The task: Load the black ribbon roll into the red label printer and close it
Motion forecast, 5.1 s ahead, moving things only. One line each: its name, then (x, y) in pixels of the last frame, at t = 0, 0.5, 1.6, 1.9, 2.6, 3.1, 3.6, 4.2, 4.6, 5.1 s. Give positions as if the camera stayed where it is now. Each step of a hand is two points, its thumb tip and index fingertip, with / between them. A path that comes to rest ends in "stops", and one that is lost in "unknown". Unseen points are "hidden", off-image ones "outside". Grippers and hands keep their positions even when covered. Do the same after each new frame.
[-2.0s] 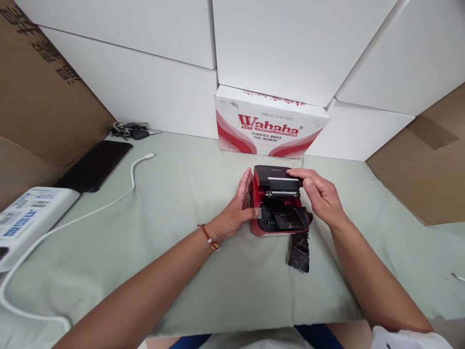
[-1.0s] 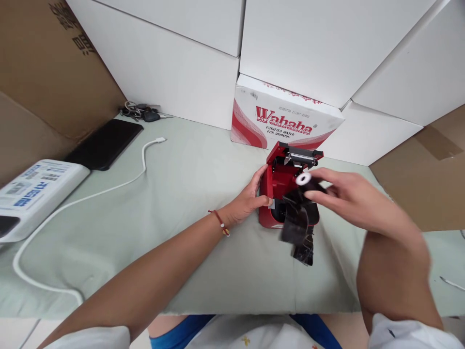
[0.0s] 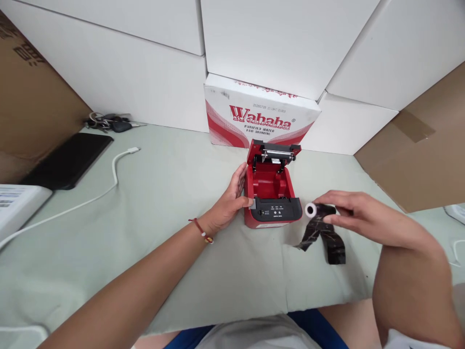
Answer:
black ribbon roll with white core: (333, 242) (333, 242) (333, 242) (333, 242) (333, 242) (333, 242) (333, 242) (333, 242) (333, 242) (328, 221)
black ribbon roll with white core: (318, 218) (269, 192) (270, 189) (271, 193) (274, 202) (274, 207) (270, 193) (285, 187) (310, 220) (307, 211)
left hand: (254, 200)/(248, 160) (255, 200)/(251, 161) (248, 156)/(248, 139) (246, 148)/(264, 155) (255, 199)/(262, 188) (255, 202)/(245, 155) (255, 200)/(248, 157) stops
right hand: (317, 212)/(305, 207) (274, 182)/(269, 177) (284, 230)/(268, 215) (284, 230)/(269, 217) (284, 228)/(271, 217) (290, 230)/(276, 219) (286, 190)/(276, 186) (293, 184)/(286, 176) (310, 211)/(304, 207) (326, 213)/(318, 206)

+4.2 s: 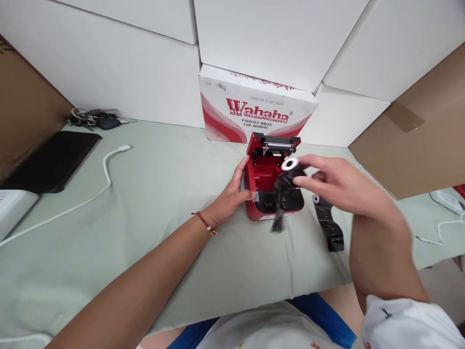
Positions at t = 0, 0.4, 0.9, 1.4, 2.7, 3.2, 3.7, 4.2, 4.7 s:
black ribbon roll with white core: (327, 218) (327, 218) (326, 212) (290, 189) (275, 193) (278, 187) (282, 198) stops
black ribbon roll with white core: (288, 180) (311, 211) (308, 203) stops
left hand: (256, 194)/(250, 155) (256, 194)/(251, 155) (255, 193)/(249, 156) (255, 194)/(252, 158) (255, 192)/(255, 159) (250, 132)/(264, 134) (252, 187)/(270, 180) (261, 194)/(267, 169) (261, 198)/(245, 146)
right hand: (295, 177)/(287, 170) (311, 203)/(304, 199) (325, 204)/(316, 198) (293, 178)/(282, 169) (289, 222)/(278, 212) stops

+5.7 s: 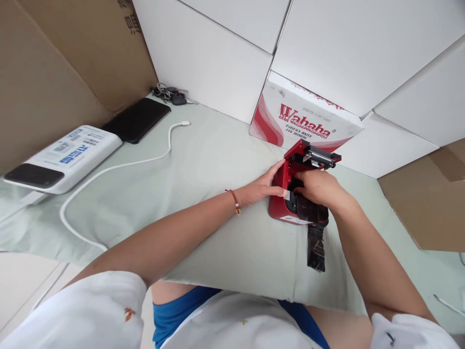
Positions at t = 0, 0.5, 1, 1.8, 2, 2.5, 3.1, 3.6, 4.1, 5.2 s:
red label printer with black lid: (297, 190) (300, 189) (301, 188) (298, 189) (297, 189) (298, 187) (307, 188) (304, 192) (303, 192) (300, 189)
black ribbon roll with white core: (301, 196) (322, 215) (347, 236) stops
black ribbon roll with white core: (316, 243) (316, 243) (318, 235) (299, 193) (296, 187) (302, 186) (306, 191) (304, 204) (304, 205) (301, 194)
left hand: (289, 194)/(286, 159) (288, 190)/(288, 158) (289, 190)/(291, 159) (287, 190)/(288, 159) (288, 190)/(288, 159) (288, 190)/(288, 160) (303, 137)/(307, 144) (289, 190)/(295, 193) (294, 197)/(294, 152) (290, 196)/(280, 156)

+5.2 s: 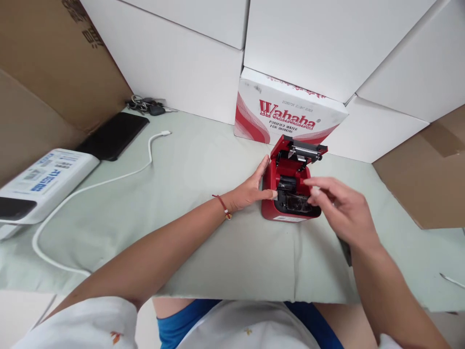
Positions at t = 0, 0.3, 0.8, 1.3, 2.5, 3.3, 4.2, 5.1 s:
black ribbon roll with white core: (346, 251) (346, 251) (346, 251) (346, 251) (294, 190) (289, 187) (298, 200) (296, 201)
black ribbon roll with white core: (290, 190) (291, 190) (347, 210) (312, 236) stops
left hand: (279, 194)/(268, 153) (280, 194)/(273, 155) (262, 164)/(264, 160) (252, 168)/(251, 172) (254, 184)/(258, 185) (253, 175)/(258, 176) (273, 180)/(282, 188) (278, 196)/(271, 148)
right hand: (308, 192)/(299, 187) (291, 186)/(286, 179) (349, 204)/(340, 195) (349, 206)/(345, 205) (292, 182)/(284, 179) (295, 221)/(288, 209) (302, 222)/(290, 210) (301, 223)/(291, 209)

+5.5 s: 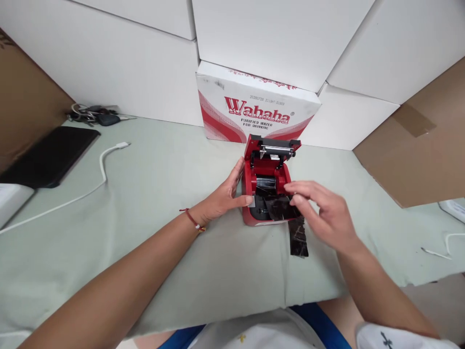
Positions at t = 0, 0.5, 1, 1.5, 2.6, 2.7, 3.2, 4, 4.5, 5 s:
black ribbon roll with white core: (269, 193) (273, 193) (339, 221) (329, 230) stops
black ribbon roll with white core: (298, 237) (298, 237) (298, 237) (298, 228) (266, 189) (264, 191) (266, 191) (276, 200) (275, 206) (276, 206)
left hand: (255, 199)/(246, 154) (255, 198)/(250, 158) (251, 190)/(251, 159) (224, 186)/(226, 182) (230, 187)/(236, 186) (230, 186)/(236, 186) (230, 184)/(235, 183) (248, 168)/(263, 177) (257, 195)/(262, 192) (257, 203)/(247, 150)
right hand: (291, 197)/(280, 192) (273, 184)/(267, 180) (339, 207)/(334, 202) (302, 209)/(293, 202) (272, 179)/(265, 172) (268, 180)/(261, 174) (278, 234)/(262, 218) (285, 235)/(268, 223) stops

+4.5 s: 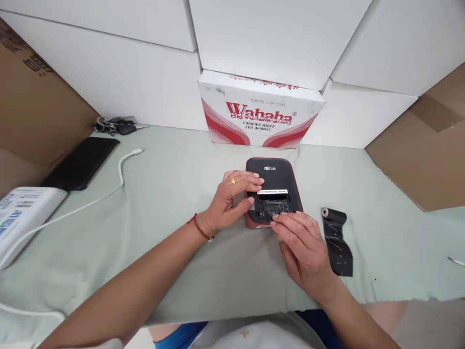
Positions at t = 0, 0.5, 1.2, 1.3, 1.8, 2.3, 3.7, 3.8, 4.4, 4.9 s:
black ribbon roll with white core: (336, 231) (336, 231) (336, 231) (336, 231) (336, 231) (335, 227) (273, 190) (273, 192) (269, 193) (277, 207)
black ribbon roll with white core: (274, 207) (276, 207) (273, 187) (273, 187) (320, 208) (299, 225) stops
left hand: (256, 196)/(263, 193) (256, 204)/(248, 151) (228, 167)/(235, 173) (231, 167)/(232, 180) (225, 180)/(229, 182) (229, 183)/(235, 186) (231, 184)/(238, 188) (231, 184)/(238, 188) (236, 160)/(244, 156) (231, 161)/(256, 178)
right hand: (284, 235)/(267, 224) (284, 234)/(268, 225) (275, 183)/(267, 176) (273, 185)/(267, 179) (318, 202)/(316, 196) (333, 210)/(327, 204) (266, 175)/(260, 168) (264, 176)/(259, 167) (282, 233)/(271, 217) (284, 241)/(270, 228)

